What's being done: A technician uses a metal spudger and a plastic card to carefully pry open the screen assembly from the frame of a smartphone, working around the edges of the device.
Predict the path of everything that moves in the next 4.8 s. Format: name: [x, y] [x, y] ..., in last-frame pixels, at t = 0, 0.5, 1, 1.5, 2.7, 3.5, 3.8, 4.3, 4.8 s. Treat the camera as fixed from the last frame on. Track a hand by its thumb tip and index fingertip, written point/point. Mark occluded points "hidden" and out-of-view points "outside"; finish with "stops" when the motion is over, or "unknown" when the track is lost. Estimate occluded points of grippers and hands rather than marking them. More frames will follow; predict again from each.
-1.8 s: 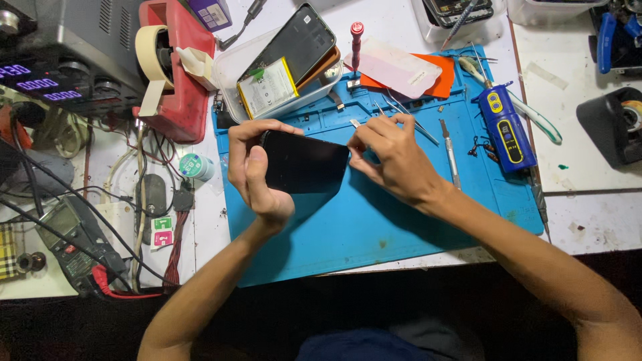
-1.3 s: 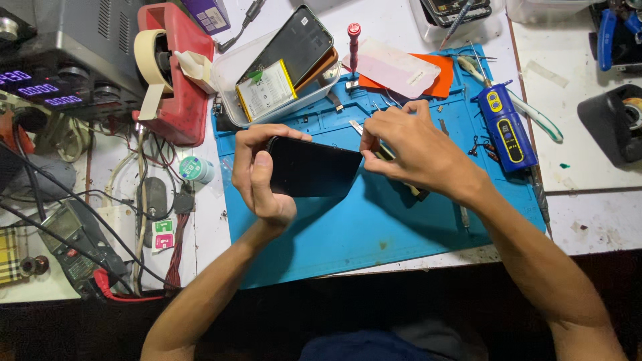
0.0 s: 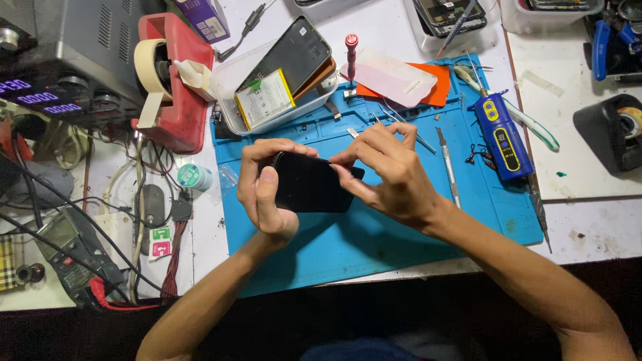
black smartphone: [312, 183] [308, 185] [307, 181] [311, 178] [306, 183] [301, 173] [310, 175] stops
left hand: [265, 168]/[290, 152] [267, 177]/[290, 158] [261, 169]/[284, 151] [258, 163]/[281, 145] [262, 175]/[283, 154] [252, 159]/[275, 140] [261, 158]/[284, 141] [258, 159]/[284, 141] [265, 166]/[288, 146]
right hand: [337, 164]/[335, 165] [332, 163]/[332, 167] [349, 164]/[358, 168] [363, 167]/[373, 170] [332, 160]/[327, 157] [348, 157]/[357, 160] [360, 162]/[368, 165] [358, 151]/[362, 152] [338, 157]/[337, 158]

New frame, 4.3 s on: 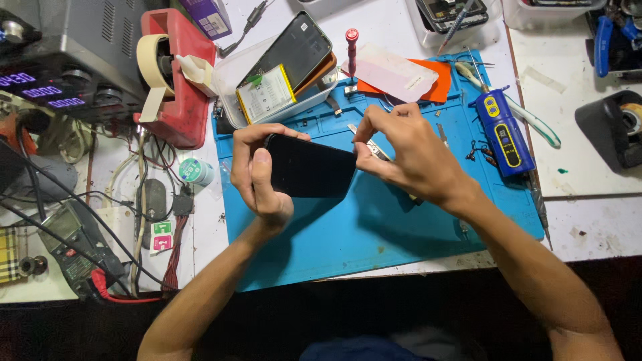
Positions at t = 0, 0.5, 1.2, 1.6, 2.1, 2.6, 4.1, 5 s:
black smartphone: [309, 166] [311, 171] [308, 171] [315, 167] [315, 162] [312, 163] [336, 188] [334, 196]
left hand: [259, 151]/[284, 133] [266, 158]/[288, 138] [264, 157]/[288, 140] [265, 154]/[289, 139] [258, 141]/[281, 127] [256, 145]/[279, 128] [316, 131]/[376, 143] [332, 163]/[370, 171]
right hand: [358, 145]/[362, 146] [338, 151]/[337, 152] [350, 158]/[356, 158] [370, 156]/[375, 162] [373, 148]/[374, 149] [364, 148]/[371, 142] [367, 124]/[363, 115] [352, 137]/[348, 136]

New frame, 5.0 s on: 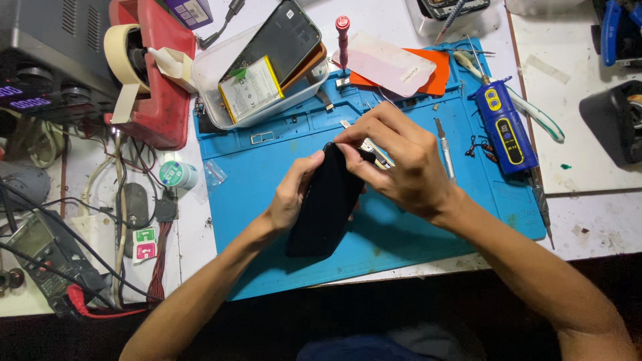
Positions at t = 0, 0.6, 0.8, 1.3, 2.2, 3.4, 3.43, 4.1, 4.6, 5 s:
black smartphone: [326, 202] [326, 203] [326, 202] [326, 204] [330, 207] [322, 192] [322, 191] [321, 191] [300, 173] [305, 177]
left hand: [323, 165]/[365, 173] [324, 155]/[356, 149] [325, 157]/[345, 141] [324, 159]/[346, 132] [321, 160]/[343, 128] [297, 170]/[322, 144] [296, 170]/[322, 144] [293, 172]/[316, 146] [290, 149]/[289, 119] [295, 169]/[287, 138]
right hand: [344, 139]/[340, 138] [343, 146]/[343, 148] [345, 144]/[345, 148] [346, 144]/[346, 147] [341, 150]/[343, 152] [353, 138]/[348, 135] [352, 138]/[347, 135] [356, 133]/[356, 130] [347, 115]/[348, 112] [329, 139]/[331, 135]

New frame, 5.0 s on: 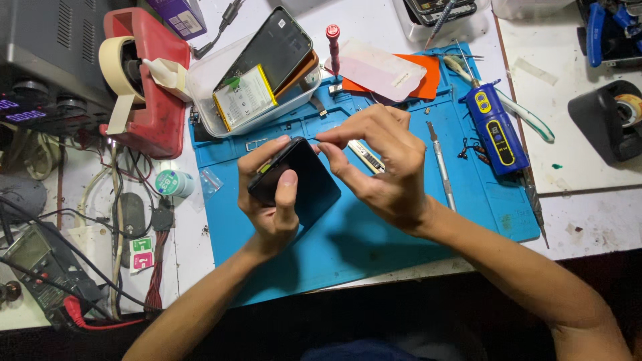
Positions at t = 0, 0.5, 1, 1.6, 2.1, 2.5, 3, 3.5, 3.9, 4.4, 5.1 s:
black smartphone: [299, 183] [299, 183] [300, 186] [299, 182] [292, 175] [284, 182] [284, 186] [293, 179] [300, 174] [299, 179] [295, 174]
left hand: [289, 176]/[281, 145] [291, 179]/[282, 149] [292, 184]/[290, 154] [284, 173]/[291, 146] [256, 149]/[258, 143] [250, 167]/[257, 159] [246, 175]/[258, 165] [273, 171]/[268, 158] [274, 183]/[282, 143] [246, 186]/[303, 146] [242, 168]/[302, 139]
right hand: [321, 145]/[322, 141] [317, 146]/[319, 144] [316, 150]/[320, 152] [322, 161]/[326, 161] [317, 162]/[324, 162] [315, 175]/[322, 174] [315, 176]/[321, 178] [326, 159]/[328, 159] [328, 148]/[325, 144] [322, 158]/[324, 152] [321, 165]/[324, 162]

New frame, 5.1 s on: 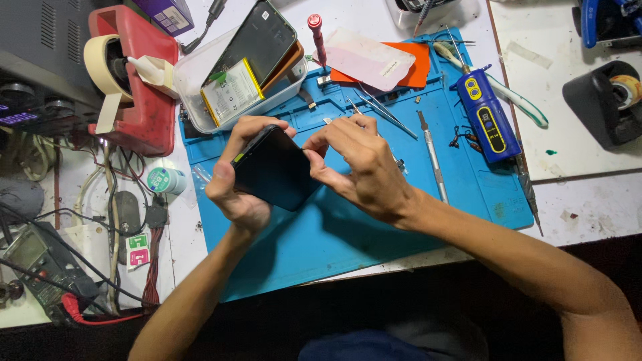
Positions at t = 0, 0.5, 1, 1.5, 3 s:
left hand: [220, 163]/[284, 132] [211, 156]/[278, 123] [207, 158]/[269, 122] [211, 159]/[275, 124] [213, 154]/[249, 115]
right hand: [306, 158]/[309, 154] [310, 159]/[311, 157] [311, 157]/[306, 154] [309, 159]/[306, 157] [319, 124]/[312, 121]

